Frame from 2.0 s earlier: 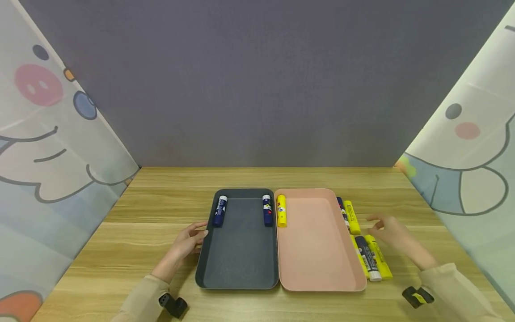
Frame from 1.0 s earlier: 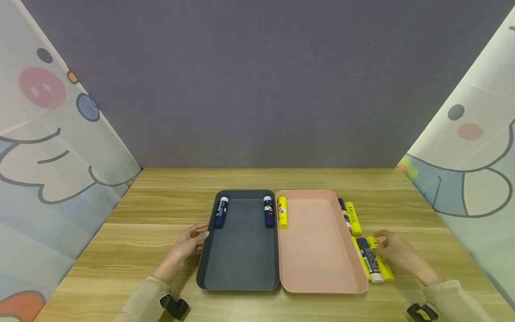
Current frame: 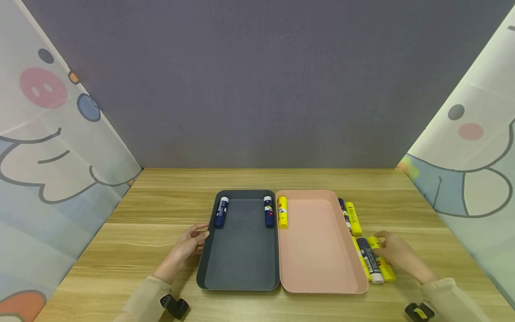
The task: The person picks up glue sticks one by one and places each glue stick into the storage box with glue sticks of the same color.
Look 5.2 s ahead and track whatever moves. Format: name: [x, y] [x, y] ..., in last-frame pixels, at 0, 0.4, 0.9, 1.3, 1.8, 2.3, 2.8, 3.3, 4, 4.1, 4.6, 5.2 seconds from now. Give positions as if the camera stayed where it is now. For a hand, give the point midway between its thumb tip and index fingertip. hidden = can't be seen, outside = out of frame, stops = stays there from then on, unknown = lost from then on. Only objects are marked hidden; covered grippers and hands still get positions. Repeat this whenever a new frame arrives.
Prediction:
yellow glue stick: [382, 259] [384, 256] [382, 243] [371, 232] [354, 222] [343, 216] [334, 212] [323, 211] [309, 211] [308, 212] [302, 212] [300, 213]
right hand: [381, 249] [385, 245] [383, 231] [372, 222] [354, 211] [342, 206] [331, 202] [321, 201] [307, 202] [306, 202] [301, 205] [300, 206]

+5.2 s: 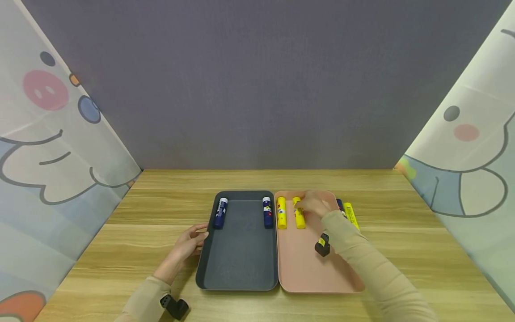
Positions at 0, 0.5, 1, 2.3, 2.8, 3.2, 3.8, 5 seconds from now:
right hand: [298, 206] [301, 203] [309, 203] [343, 204] [354, 207] [357, 211] [359, 215] [356, 221]

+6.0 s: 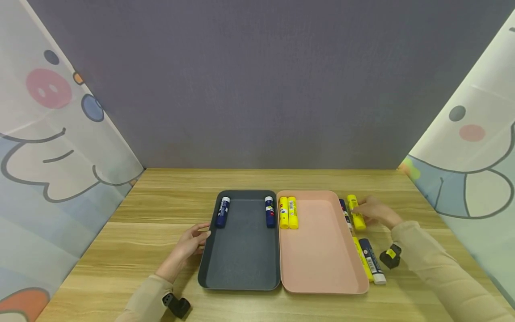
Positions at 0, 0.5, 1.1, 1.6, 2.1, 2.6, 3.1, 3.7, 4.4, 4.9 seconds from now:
yellow glue stick: [356, 212] [347, 205] [328, 203] [317, 205] [310, 208] [306, 210] stops
right hand: [360, 213] [350, 204] [329, 201] [318, 202] [310, 207] [306, 213] [306, 215] [306, 210] [308, 211] [317, 213]

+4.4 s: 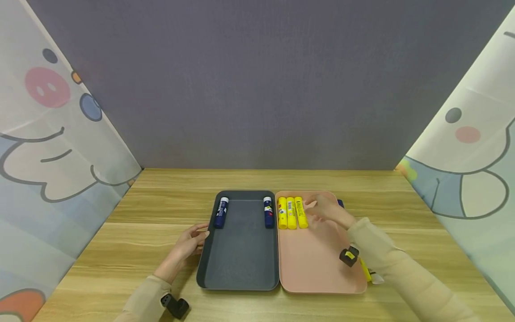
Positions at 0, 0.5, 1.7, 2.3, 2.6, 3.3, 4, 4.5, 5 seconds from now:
navy glue stick with white end: [376, 277] [376, 277] [376, 277] [376, 277] [376, 277] [376, 277] [368, 257] [370, 256] [368, 249]
right hand: [307, 211] [316, 213] [357, 229] [371, 241] [374, 247] [373, 253] [372, 254] [374, 251] [373, 242]

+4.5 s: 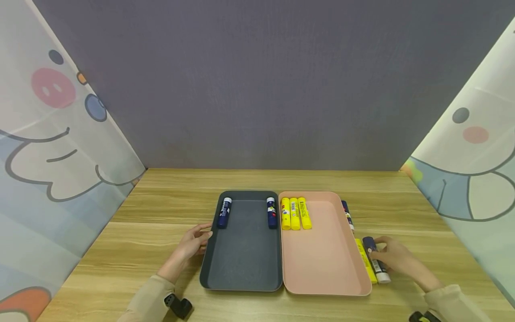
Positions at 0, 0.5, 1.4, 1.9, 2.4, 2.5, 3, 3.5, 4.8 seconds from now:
navy glue stick with white end: [377, 259] [374, 251] [354, 235] [334, 226] [311, 215] [307, 214] [290, 210] [275, 207] [252, 211]
right hand: [379, 252] [378, 244] [357, 228] [334, 218] [310, 208] [305, 207] [286, 203] [272, 200] [249, 208]

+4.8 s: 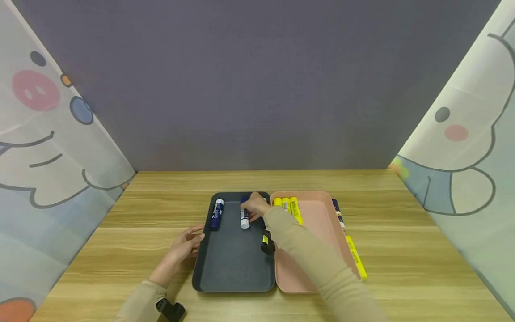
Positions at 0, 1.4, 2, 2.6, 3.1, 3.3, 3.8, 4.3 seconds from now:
right hand: [242, 209] [243, 203] [259, 205] [289, 209] [314, 206] [322, 205] [335, 203] [342, 205]

